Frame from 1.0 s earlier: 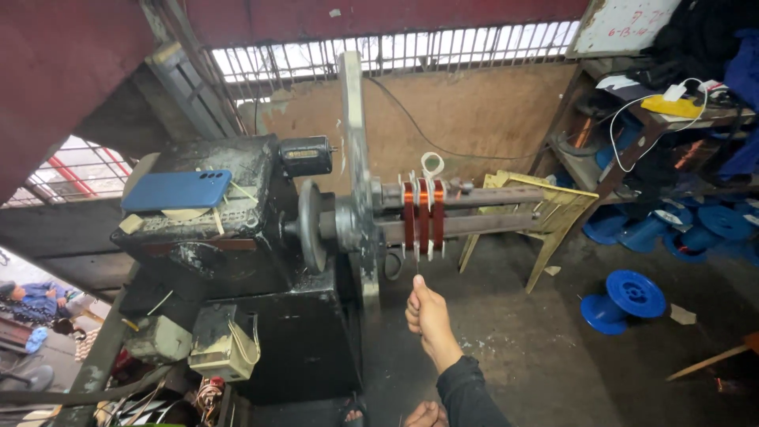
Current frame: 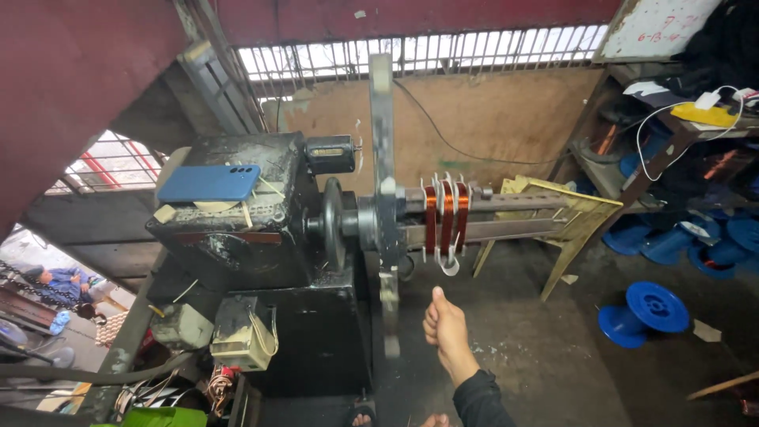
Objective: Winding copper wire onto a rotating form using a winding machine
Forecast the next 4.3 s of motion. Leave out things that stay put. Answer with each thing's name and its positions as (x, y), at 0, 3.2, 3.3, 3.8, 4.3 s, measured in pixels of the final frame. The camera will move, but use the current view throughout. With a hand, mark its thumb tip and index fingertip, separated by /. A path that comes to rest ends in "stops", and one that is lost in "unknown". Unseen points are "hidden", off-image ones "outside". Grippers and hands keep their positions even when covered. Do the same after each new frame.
metal winding arm with coil form: (387, 222) (386, 224) (386, 223) (410, 232) (412, 240)
thin copper wire strand: (435, 276) hidden hidden (456, 298) (446, 308)
left hand: (466, 424)/(470, 426) (405, 395)/(400, 378) (404, 392)/(399, 384) (394, 382)/(399, 390) (391, 372)/(395, 354)

